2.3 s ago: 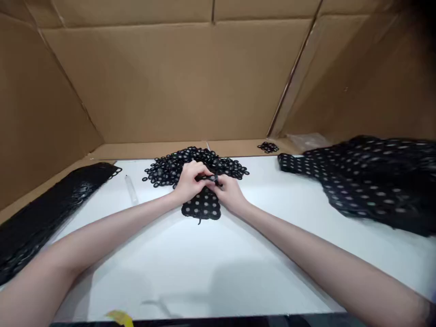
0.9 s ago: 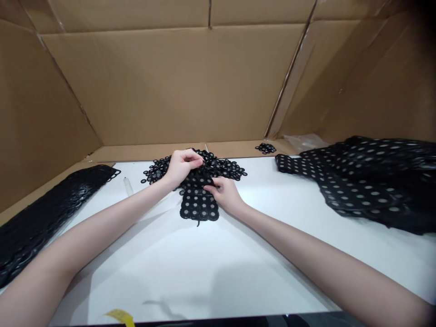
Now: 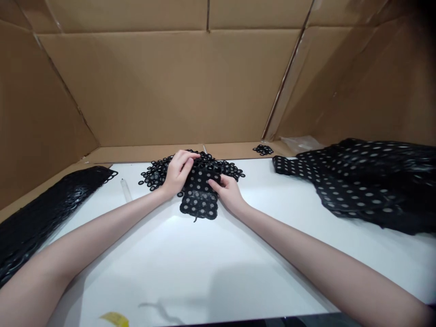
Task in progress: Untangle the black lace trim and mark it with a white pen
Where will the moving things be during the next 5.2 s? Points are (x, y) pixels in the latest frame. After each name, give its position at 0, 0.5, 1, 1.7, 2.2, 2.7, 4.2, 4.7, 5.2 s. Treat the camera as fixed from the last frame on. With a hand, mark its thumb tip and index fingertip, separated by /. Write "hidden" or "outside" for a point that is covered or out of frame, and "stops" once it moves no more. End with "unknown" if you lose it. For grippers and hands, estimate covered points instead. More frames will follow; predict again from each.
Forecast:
left hand: (192, 158)/(199, 157) (205, 181)/(204, 177) (204, 184)/(202, 179) (204, 183)/(202, 179) (203, 183)/(201, 178) (204, 180)/(203, 173) (206, 176)/(213, 168) (208, 182)/(213, 175) (206, 179)/(208, 181)
right hand: (209, 180)/(213, 186) (210, 180)/(211, 183) (209, 182)/(211, 185) (209, 182)/(212, 185) (209, 182)/(210, 184) (209, 183)/(211, 184) (207, 181)/(207, 180) (204, 188)/(207, 190) (204, 184)/(211, 192)

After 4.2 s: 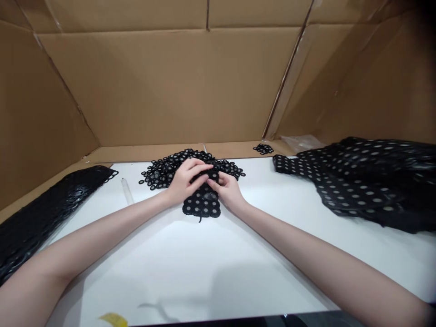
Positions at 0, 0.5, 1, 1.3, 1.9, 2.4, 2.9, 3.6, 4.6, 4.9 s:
black perforated lace trim strip: (202, 198) (201, 201) (202, 200) (202, 199) (202, 199) (201, 194) (201, 194) (201, 193) (207, 190) (204, 188)
left hand: (206, 175)/(214, 167) (208, 181)/(213, 175) (206, 178)/(208, 180) (208, 178)/(207, 182) (210, 177)/(210, 173) (206, 169)/(201, 168) (204, 164)/(198, 163) (166, 115)/(164, 116) (206, 183)/(209, 169) (205, 182)/(206, 174)
right hand: (207, 181)/(208, 180) (204, 188)/(207, 189) (204, 184)/(211, 191) (204, 185)/(214, 192) (204, 186)/(212, 192) (204, 187)/(209, 190) (203, 186)/(208, 191) (205, 188)/(206, 188) (211, 179)/(211, 178) (210, 180)/(210, 179)

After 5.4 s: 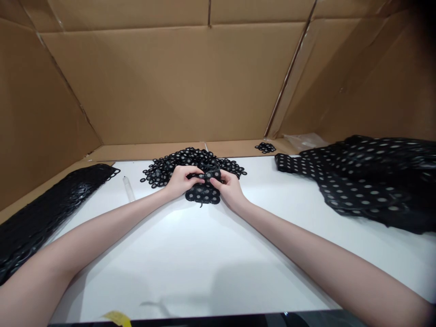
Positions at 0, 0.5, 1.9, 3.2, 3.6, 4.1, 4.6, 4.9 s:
left hand: (204, 180)/(204, 178) (206, 179)/(206, 173) (184, 148)/(181, 149) (211, 179)/(211, 176) (207, 179)/(204, 183) (211, 177)/(211, 173) (209, 177)/(208, 177) (203, 162)/(200, 161)
right hand: (210, 179)/(211, 180) (211, 178)/(212, 178) (207, 181)/(212, 182) (205, 182)/(211, 187) (203, 183)/(218, 189) (204, 184)/(216, 190) stops

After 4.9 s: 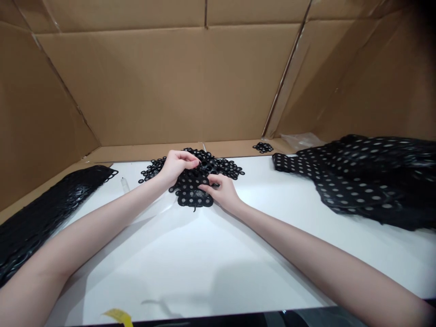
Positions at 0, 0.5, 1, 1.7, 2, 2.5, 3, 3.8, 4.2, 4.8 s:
black perforated lace trim strip: (196, 189) (197, 186) (205, 184) (203, 183) (203, 183) (203, 182) (203, 183) (201, 182) (201, 182) (206, 185)
left hand: (201, 162)/(197, 162) (178, 151)/(180, 150) (202, 179)/(205, 168) (201, 179)/(197, 177) (201, 177)/(197, 178) (203, 179)/(198, 175) (202, 174)/(202, 170) (175, 143)/(171, 141) (176, 150)/(179, 149) (208, 182)/(213, 174)
right hand: (200, 186)/(213, 191) (204, 181)/(210, 185) (210, 174)/(211, 175) (207, 177)/(211, 180) (207, 177)/(214, 182) (208, 177)/(210, 179) (207, 176)/(209, 178) (205, 182)/(211, 182) (205, 179)/(208, 181) (202, 186)/(209, 186)

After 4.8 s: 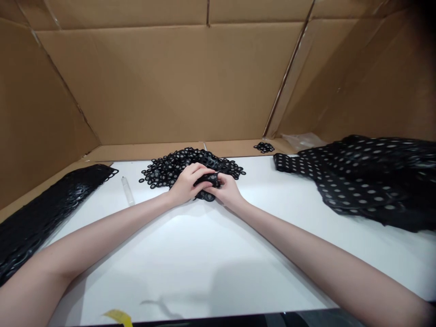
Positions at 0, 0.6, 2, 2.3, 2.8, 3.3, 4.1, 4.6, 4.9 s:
black perforated lace trim strip: (208, 185) (208, 185) (207, 186) (207, 187) (206, 188) (200, 185) (199, 182) (210, 176) (208, 177)
left hand: (210, 182)/(215, 173) (210, 182)/(211, 179) (207, 182)/(211, 181) (205, 182)/(208, 182) (215, 180)/(208, 183) (211, 172)/(205, 172) (175, 143)/(179, 139) (207, 181)/(211, 165) (208, 180)/(208, 169)
right hand: (203, 186)/(211, 186) (204, 184)/(209, 188) (202, 187)/(208, 190) (202, 187)/(208, 189) (202, 188)/(206, 189) (201, 187)/(215, 189) (204, 184)/(208, 185) (211, 175)/(213, 175) (211, 177)/(213, 176)

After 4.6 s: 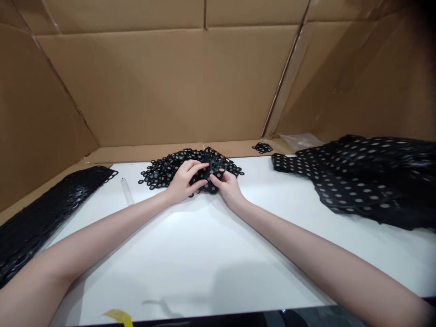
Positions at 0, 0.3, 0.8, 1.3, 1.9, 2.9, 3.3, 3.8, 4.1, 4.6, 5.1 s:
left hand: (206, 181)/(209, 166) (207, 180)/(207, 170) (206, 183)/(202, 178) (205, 181)/(199, 180) (205, 181)/(200, 182) (203, 182)/(201, 180) (204, 178)/(204, 171) (201, 170)/(195, 169) (190, 159)/(186, 157) (179, 154)/(182, 149) (211, 187)/(215, 172)

